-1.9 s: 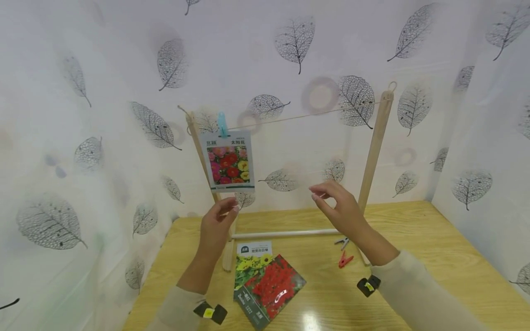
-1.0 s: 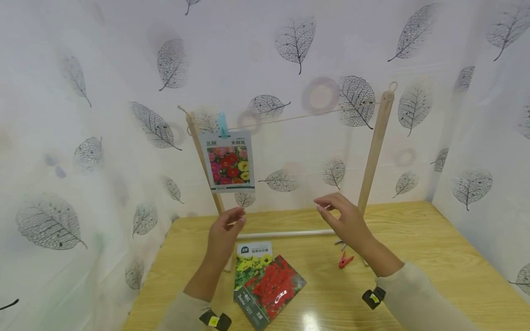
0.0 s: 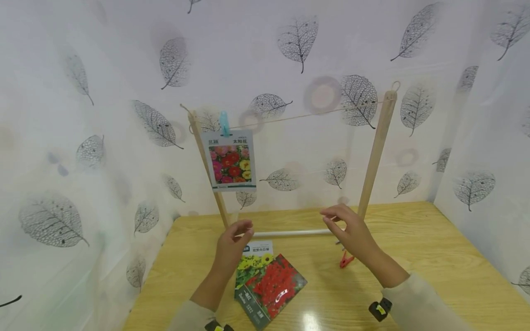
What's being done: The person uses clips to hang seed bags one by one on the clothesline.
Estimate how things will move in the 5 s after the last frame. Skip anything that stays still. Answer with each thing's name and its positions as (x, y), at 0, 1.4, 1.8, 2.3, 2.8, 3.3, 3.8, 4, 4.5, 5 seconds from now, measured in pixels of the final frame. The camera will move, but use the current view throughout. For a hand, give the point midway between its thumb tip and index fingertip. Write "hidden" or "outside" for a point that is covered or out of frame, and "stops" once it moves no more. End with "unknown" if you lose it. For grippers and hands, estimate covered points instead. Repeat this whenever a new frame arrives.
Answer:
left hand: (252, 227) (258, 242) (259, 245) (259, 250) (261, 255) (263, 259) (263, 267) (263, 270) (266, 274) (267, 275)
right hand: (323, 218) (327, 240) (329, 246) (331, 252) (334, 253) (338, 251) (342, 250) (342, 253) (342, 257) (344, 257)

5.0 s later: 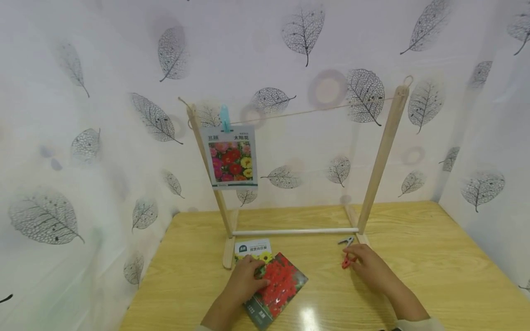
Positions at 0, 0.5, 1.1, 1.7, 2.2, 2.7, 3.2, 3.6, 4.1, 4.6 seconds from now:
red flower seed packet: (273, 290) (273, 289) (273, 289) (273, 287) (272, 282) (270, 269) (270, 266) (272, 263) (270, 261) (270, 258)
red clothespin: (348, 262) (348, 262) (349, 263) (345, 261) (343, 261) (343, 260) (342, 259) (340, 253) (340, 249) (341, 249)
left hand: (267, 274) (267, 275) (266, 276) (264, 275) (260, 268) (257, 259) (256, 257) (256, 255) (255, 253) (254, 251)

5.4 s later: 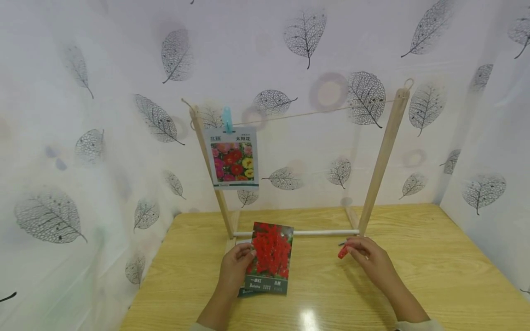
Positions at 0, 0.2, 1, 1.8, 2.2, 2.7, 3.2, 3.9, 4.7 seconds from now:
red flower seed packet: (269, 258) (269, 257) (269, 255) (269, 252) (269, 251) (269, 248) (267, 246) (267, 243) (269, 240)
red clothespin: (344, 251) (346, 251) (346, 249) (345, 248) (344, 244) (345, 241) (346, 239) (345, 235) (346, 230)
left hand: (254, 250) (254, 250) (254, 248) (254, 248) (253, 246) (252, 245) (251, 242) (250, 240) (252, 236)
right hand: (347, 247) (347, 246) (347, 244) (347, 242) (346, 240) (348, 237) (349, 234) (348, 230) (348, 225)

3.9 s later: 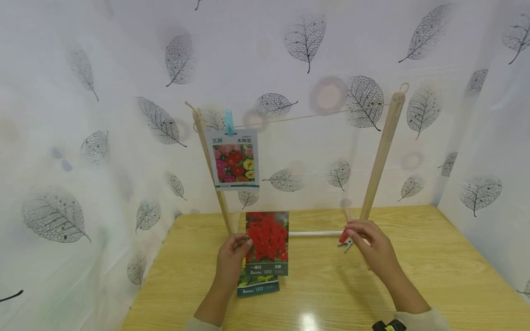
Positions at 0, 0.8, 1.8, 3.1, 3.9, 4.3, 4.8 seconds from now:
red flower seed packet: (267, 244) (269, 240) (266, 234) (267, 229) (267, 225) stops
red clothespin: (344, 235) (345, 231) (342, 225) (339, 216) (337, 209) (335, 206) (335, 201)
left hand: (251, 240) (252, 236) (249, 231) (249, 226) (249, 222) stops
right hand: (347, 231) (348, 225) (346, 220) (342, 212) (340, 205) (339, 202) (339, 197)

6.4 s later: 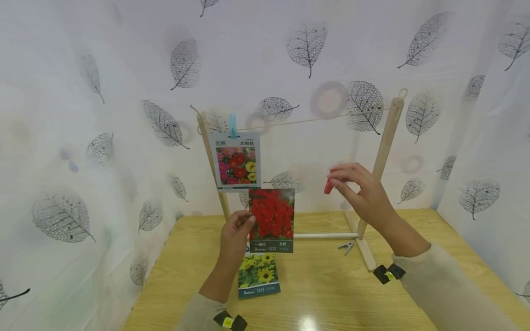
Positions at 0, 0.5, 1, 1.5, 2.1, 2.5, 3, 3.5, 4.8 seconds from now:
red flower seed packet: (272, 221) (271, 219) (273, 216) (274, 211) (271, 205) (272, 203) (271, 200) (273, 197) (274, 184)
red clothespin: (330, 186) (328, 180) (322, 175) (315, 168) (307, 158) (303, 149) (298, 143) (297, 138) (288, 122)
left hand: (254, 217) (253, 215) (255, 213) (254, 209) (252, 205) (253, 203) (252, 201) (253, 197) (254, 186)
right hand: (332, 182) (330, 176) (325, 170) (316, 165) (310, 161) (307, 152) (302, 146) (302, 140) (292, 119)

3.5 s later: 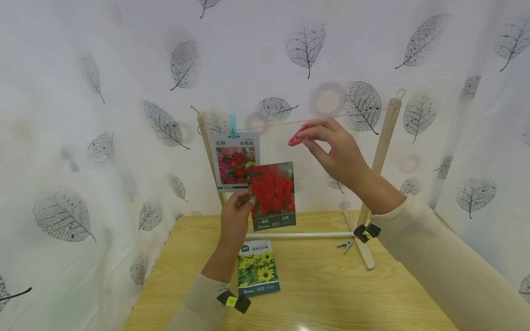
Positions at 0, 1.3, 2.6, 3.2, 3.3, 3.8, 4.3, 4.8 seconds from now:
red flower seed packet: (272, 196) (273, 184) (271, 171) (272, 167) stops
red clothespin: (296, 138) (287, 122) (279, 115) (278, 118) (278, 119) (275, 122) (273, 128) (275, 129)
left hand: (253, 197) (254, 186) (251, 173) (253, 168) stops
right hand: (301, 140) (291, 119) (283, 110) (281, 110) (280, 110) (275, 114) (275, 117) (276, 119)

